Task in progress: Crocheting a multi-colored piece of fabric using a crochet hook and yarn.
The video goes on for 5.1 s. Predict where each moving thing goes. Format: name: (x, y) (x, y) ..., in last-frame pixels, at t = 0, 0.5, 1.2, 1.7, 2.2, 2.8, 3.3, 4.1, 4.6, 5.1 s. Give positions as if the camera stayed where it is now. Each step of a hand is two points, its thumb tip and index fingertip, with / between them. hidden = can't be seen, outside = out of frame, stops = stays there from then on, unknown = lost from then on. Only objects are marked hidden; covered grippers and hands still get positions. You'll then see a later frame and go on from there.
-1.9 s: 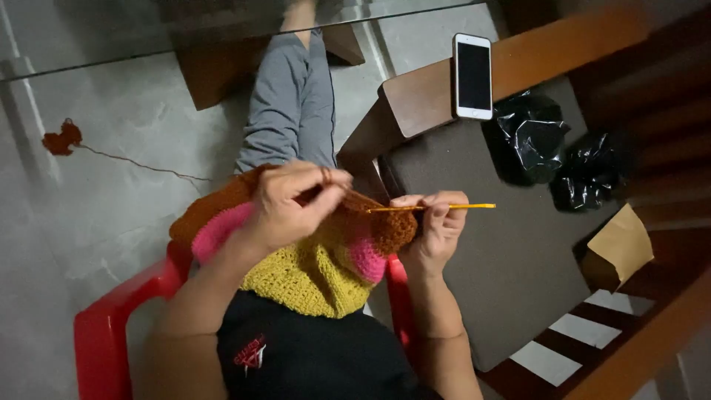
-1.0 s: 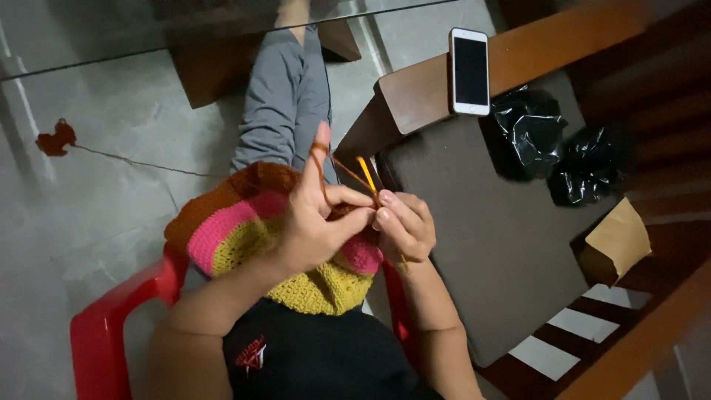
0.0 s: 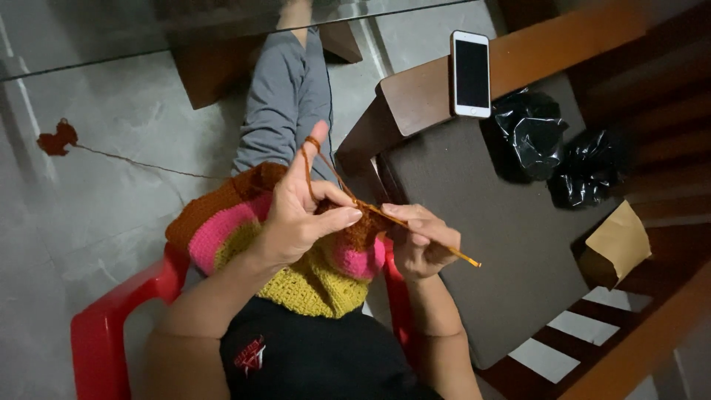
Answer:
orange crochet hook: (417, 232) (396, 222) (410, 233) (404, 220) (389, 222) (434, 233) (393, 216) (383, 222) (417, 241) (410, 214)
left hand: (361, 217)/(325, 129) (372, 226)/(323, 133) (359, 219)/(320, 127) (365, 223)/(345, 139) (375, 227)/(354, 137) (347, 228)/(366, 170) (373, 211)/(353, 140) (371, 220)/(365, 147) (346, 222)/(365, 170) (370, 227)/(379, 171)
right hand: (423, 241)/(414, 227) (395, 233)/(391, 220) (411, 243)/(401, 228) (401, 227)/(397, 216) (380, 235)/(380, 224) (449, 238)/(429, 232) (379, 228)/(380, 217) (366, 233)/(372, 226) (425, 253)/(414, 239) (420, 216)/(406, 210)

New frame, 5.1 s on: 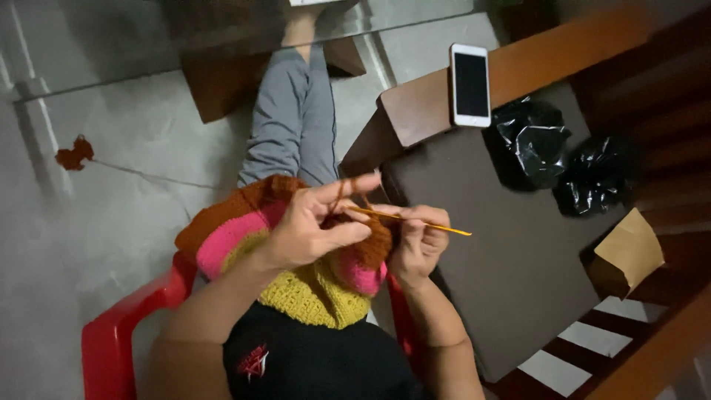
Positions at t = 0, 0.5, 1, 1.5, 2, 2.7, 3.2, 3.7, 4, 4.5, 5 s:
orange crochet hook: (409, 221) (413, 215) (408, 222) (427, 215) (405, 243) (408, 239) (423, 255) (426, 219) (401, 229) (415, 244) (408, 224)
left hand: (369, 234)/(377, 180) (348, 258)/(364, 156) (373, 223)/(358, 146) (361, 228)/(358, 160) (355, 212)/(355, 163) (354, 215)/(356, 165) (359, 222)/(357, 167) (377, 230)/(369, 168) (369, 216)/(340, 146) (359, 220)/(355, 162) (379, 233)/(373, 165)
right hand: (418, 222)/(405, 217) (430, 207)/(418, 208) (401, 229)/(396, 221) (447, 213)/(429, 211) (402, 247)/(398, 244) (410, 244)/(401, 240) (425, 278)/(416, 252) (442, 227)/(426, 218) (387, 232)/(388, 225) (412, 257)/(400, 241) (415, 230)/(405, 222)

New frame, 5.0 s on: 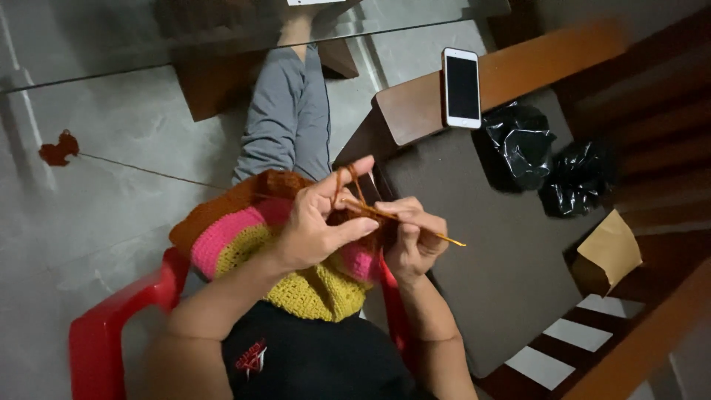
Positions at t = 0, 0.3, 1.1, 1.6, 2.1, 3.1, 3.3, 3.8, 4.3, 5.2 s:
orange crochet hook: (405, 222) (420, 203) (390, 222) (430, 230) (415, 214) (407, 223) (412, 215) (429, 225) (382, 243) (418, 219)
yellow, pink and brown crocheted fabric: (280, 249) (296, 252) (280, 249) (284, 255) (285, 253) (288, 255) (290, 258) (288, 253) (278, 247) (291, 255)
left hand: (378, 230)/(373, 163) (330, 185)/(317, 210) (377, 224)/(337, 143) (352, 231)/(361, 167) (371, 240)/(377, 174) (364, 226)/(364, 167) (360, 225)/(364, 174) (360, 222)/(362, 181) (362, 217)/(363, 209) (363, 223)/(363, 201)
right hand: (412, 228)/(403, 220) (438, 200)/(425, 200) (378, 233)/(381, 224) (444, 234)/(430, 229) (432, 208)/(420, 209) (414, 231)/(405, 218) (434, 214)/(416, 210) (446, 225)/(432, 226) (365, 240)/(373, 237) (436, 224)/(422, 219)

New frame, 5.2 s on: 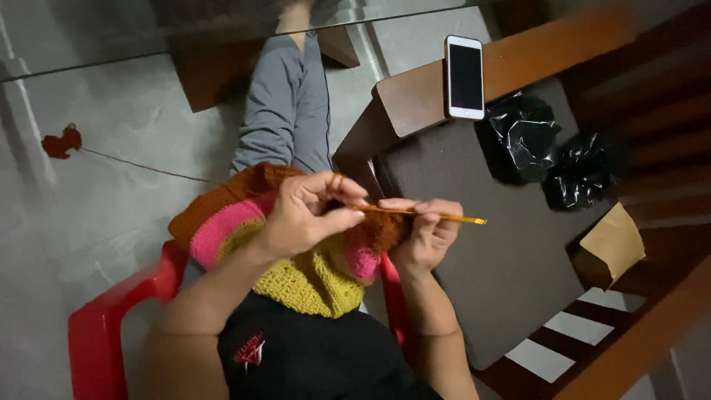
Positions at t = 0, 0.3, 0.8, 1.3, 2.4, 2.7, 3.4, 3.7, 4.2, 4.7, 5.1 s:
orange crochet hook: (419, 213) (421, 210) (388, 216) (426, 228) (402, 228) (424, 231) (411, 205) (424, 199) (421, 197) (424, 209) (407, 201)
left hand: (362, 217)/(362, 194) (333, 180)/(324, 191) (370, 210)/(337, 140) (351, 208)/(344, 150) (367, 223)/(369, 161) (355, 223)/(365, 171) (376, 227)/(369, 160) (330, 177)/(333, 175) (376, 210)/(351, 134) (352, 225)/(369, 160) (376, 221)/(366, 142)
right hand: (437, 218)/(423, 213) (442, 206)/(425, 205) (371, 214)/(371, 209) (441, 235)/(425, 229) (409, 242)/(398, 224) (437, 240)/(424, 230) (426, 208)/(412, 200) (444, 191)/(429, 196) (440, 193)/(424, 195) (446, 209)/(429, 208) (422, 199)/(409, 199)

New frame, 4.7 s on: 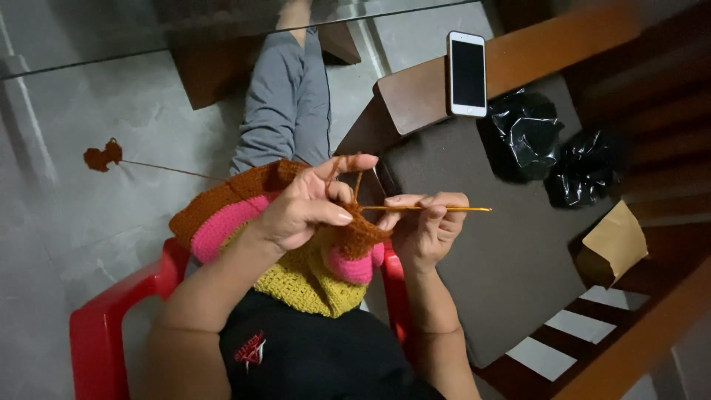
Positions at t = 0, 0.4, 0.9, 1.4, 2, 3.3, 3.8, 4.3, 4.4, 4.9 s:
orange crochet hook: (425, 208) (409, 199) (415, 202) (421, 220) (409, 202) (472, 201) (477, 195) (427, 177) (412, 171) (383, 193)
yellow, pink and brown crocheted fabric: (287, 244) (284, 241) (283, 243) (284, 245) (283, 243) (351, 195) (362, 188) (323, 193) (305, 195) (288, 227)
small bundle of brown yarn: (103, 157) (103, 157) (103, 157) (103, 157) (103, 157) hidden hidden (62, 136) (36, 221) (36, 221)
left hand: (352, 224)/(370, 158) (377, 219)/(367, 140) (377, 225)/(366, 137) (351, 225)/(366, 142) (372, 229)/(355, 142) unknown
right hand: (448, 208)/(431, 206) (423, 197)/(410, 197) (433, 203)/(416, 199) (435, 227)/(423, 216) (427, 205)/(409, 199) (482, 192)/(475, 197) (487, 187)/(477, 193) (437, 165)/(432, 168) (423, 161)/(414, 168) (391, 180)/(384, 189)

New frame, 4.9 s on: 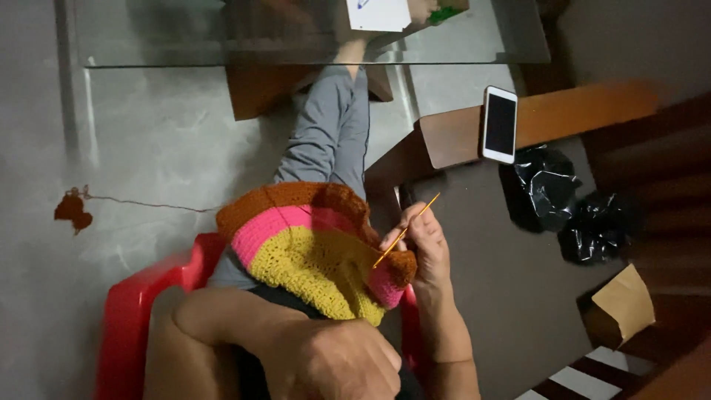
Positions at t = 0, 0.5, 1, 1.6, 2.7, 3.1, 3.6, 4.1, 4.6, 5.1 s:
orange crochet hook: (407, 230) (404, 230) (405, 230) (425, 180) (426, 207) (423, 219) (436, 208) (432, 207) (429, 201) (442, 205)
yellow, pink and brown crocheted fabric: (313, 251) (314, 253) (315, 253) (333, 244) (333, 252) (333, 257) (323, 250) stops
left hand: outside outside outside/(438, 363) (408, 217)/(420, 177) (353, 181)/(340, 172) (362, 195)/(354, 179) (394, 219)/(375, 138) (394, 224)/(376, 147) (395, 224)/(393, 167) (383, 220)/(393, 177)
right hand: (415, 219)/(407, 226) (411, 218)/(404, 227) (412, 214)/(403, 221) (440, 166)/(430, 170) (441, 196)/(432, 198) (435, 206)/(427, 207) (443, 208)/(441, 206) (429, 209)/(423, 206) (445, 202)/(434, 199) (461, 201)/(447, 202)

